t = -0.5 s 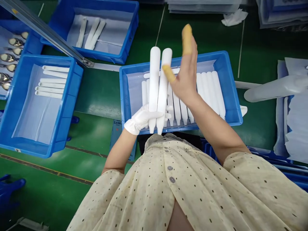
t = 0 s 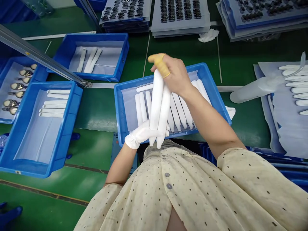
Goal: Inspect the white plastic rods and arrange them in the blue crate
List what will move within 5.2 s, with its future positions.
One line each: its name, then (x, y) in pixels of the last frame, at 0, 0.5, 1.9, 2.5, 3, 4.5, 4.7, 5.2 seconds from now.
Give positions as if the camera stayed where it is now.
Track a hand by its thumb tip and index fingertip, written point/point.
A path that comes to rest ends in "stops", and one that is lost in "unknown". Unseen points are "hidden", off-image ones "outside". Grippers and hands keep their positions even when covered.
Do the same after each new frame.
white plastic rod: (156, 106) (144, 95) (143, 100) (137, 105) (144, 110) (127, 119) (126, 116) (126, 116)
white plastic rod: (165, 109) (160, 92) (157, 97) (151, 96) (174, 66) (153, 105) (148, 106) (139, 112)
left hand: (166, 134)/(169, 128) (160, 116)/(160, 104) (146, 109)/(148, 99) (145, 113)/(159, 105) (148, 116)/(161, 110) (130, 111)/(132, 104) (128, 94)/(134, 90) (112, 86)/(129, 90)
right hand: (149, 55)/(147, 64) (161, 104)/(158, 100) (158, 106)/(155, 96) (158, 117)/(156, 104) (160, 98)/(168, 82) (155, 117)/(155, 107) (155, 119)/(151, 110) (149, 125)/(146, 116)

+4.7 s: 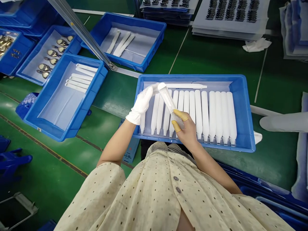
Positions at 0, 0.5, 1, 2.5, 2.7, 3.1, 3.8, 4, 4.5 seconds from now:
white plastic rod: (170, 106) (159, 109) (151, 113) (151, 109) stops
white plastic rod: (155, 114) (155, 114) (155, 114) hidden (173, 113) (178, 97) (185, 101) (174, 108) (177, 106)
white plastic rod: (160, 114) (160, 114) (160, 114) hidden (179, 117) (188, 99) (190, 104) (187, 105) (188, 107)
left hand: (155, 88)/(161, 86) (145, 77)/(157, 84) (148, 107)/(152, 100) unknown
right hand: (174, 121)/(173, 111) (166, 125)/(165, 115) (150, 111)/(154, 103) (143, 116)/(141, 108) (156, 87)/(157, 82) (180, 97)/(171, 94) (185, 100)/(171, 96) (182, 99)/(174, 95) (177, 108)/(176, 96)

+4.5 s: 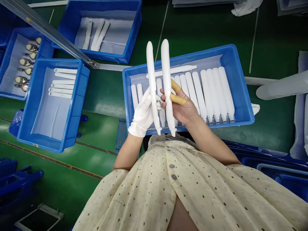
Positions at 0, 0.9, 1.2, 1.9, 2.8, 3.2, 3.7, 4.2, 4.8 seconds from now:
white plastic rod: (153, 88) (131, 85) (144, 106) (142, 106) (145, 111) stops
white plastic rod: (168, 87) (159, 71) (168, 101) (152, 103) (149, 110) (149, 110) (149, 110) (149, 110) hidden
white plastic rod: (159, 99) (159, 99) (159, 99) (159, 99) (159, 103) (151, 94) (135, 75) hidden (130, 74)
white plastic rod: (165, 99) (165, 99) (165, 99) (165, 99) (166, 103) (161, 93) (150, 67) hidden (151, 69)
left hand: (152, 93)/(155, 86) (152, 97)/(166, 87) (151, 101)/(146, 89) (150, 101)/(149, 91) (154, 96)/(152, 89) (159, 83)/(160, 75) (176, 98)/(178, 88) (126, 35)/(148, 42) (165, 86)/(167, 84)
right hand: (167, 95)/(165, 81) (169, 103)/(166, 89) (168, 97)/(173, 84) (156, 104)/(157, 93) (153, 73)/(155, 79) (163, 83)/(158, 76) (163, 120)/(163, 112) (175, 131)/(164, 126) (162, 104)/(164, 85)

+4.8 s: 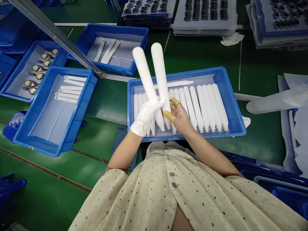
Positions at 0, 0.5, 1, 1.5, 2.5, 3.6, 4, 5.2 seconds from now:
white plastic rod: (149, 89) (151, 94) (146, 94) (148, 99) (145, 100) (131, 102) (139, 108) (161, 114)
white plastic rod: (161, 85) (166, 94) (162, 96) (166, 95) (161, 93) (163, 112) (155, 113) (160, 116)
white plastic rod: (178, 106) (178, 106) (178, 106) (178, 106) (178, 106) (178, 106) (178, 106) (179, 113)
left hand: (167, 97)/(168, 95) (153, 95)/(157, 91) (147, 93)/(154, 91) (150, 95)/(158, 93) (154, 104)/(165, 100) (138, 94)/(138, 85) (139, 103)/(151, 97) (165, 114)/(164, 104)
right hand: (163, 112)/(165, 96) (167, 104)/(165, 97) (166, 112)/(162, 102) (169, 108)/(166, 97) (169, 117)/(166, 105) (164, 112)/(165, 106) (160, 114)/(159, 108) (171, 94)/(170, 95)

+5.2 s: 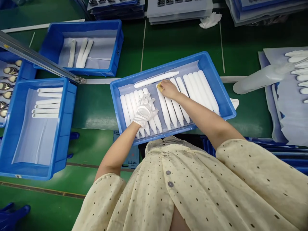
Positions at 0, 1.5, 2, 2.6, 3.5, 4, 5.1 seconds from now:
white plastic rod: (153, 111) (147, 118) stops
white plastic rod: (164, 108) (150, 120) (145, 101) (133, 79) (157, 95) (153, 97) (125, 84)
white plastic rod: (170, 107) (159, 111) (154, 93) (149, 77) (171, 95) (170, 95) (162, 97)
left hand: (156, 110)/(154, 100) (135, 69)/(138, 74) (143, 84)/(156, 82) (162, 101)/(164, 96) (166, 106)/(160, 93) (155, 101)/(158, 95) (147, 92)/(153, 88)
right hand: (159, 89)/(158, 90) (170, 137)/(158, 131) (164, 134)/(155, 128) (163, 120)/(157, 113) (171, 92)/(163, 91) (173, 88)/(162, 91) (167, 112)/(161, 103)

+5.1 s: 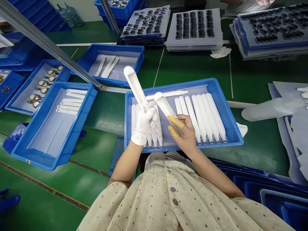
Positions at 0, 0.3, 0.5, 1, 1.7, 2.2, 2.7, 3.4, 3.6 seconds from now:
white plastic rod: (141, 99) (134, 97) (130, 95) (136, 118) (154, 130) (156, 134) (171, 122) (169, 122) (169, 126)
white plastic rod: (168, 112) (166, 119) (162, 120) stops
white plastic rod: (179, 112) (179, 112) (179, 112) (179, 112) (179, 112) (179, 112) (179, 112) (187, 120) (191, 119)
white plastic rod: (185, 113) (185, 113) (185, 113) (185, 113) (185, 113) (185, 113) (185, 113) (193, 121) (196, 120)
right hand: (172, 127)/(167, 118) (171, 130)/(166, 125) (167, 130)/(165, 124) (164, 118)/(164, 111) (161, 138)/(159, 141) (169, 137)/(159, 142) (168, 126)/(170, 118) (172, 96)/(174, 99) (172, 87)/(170, 94)

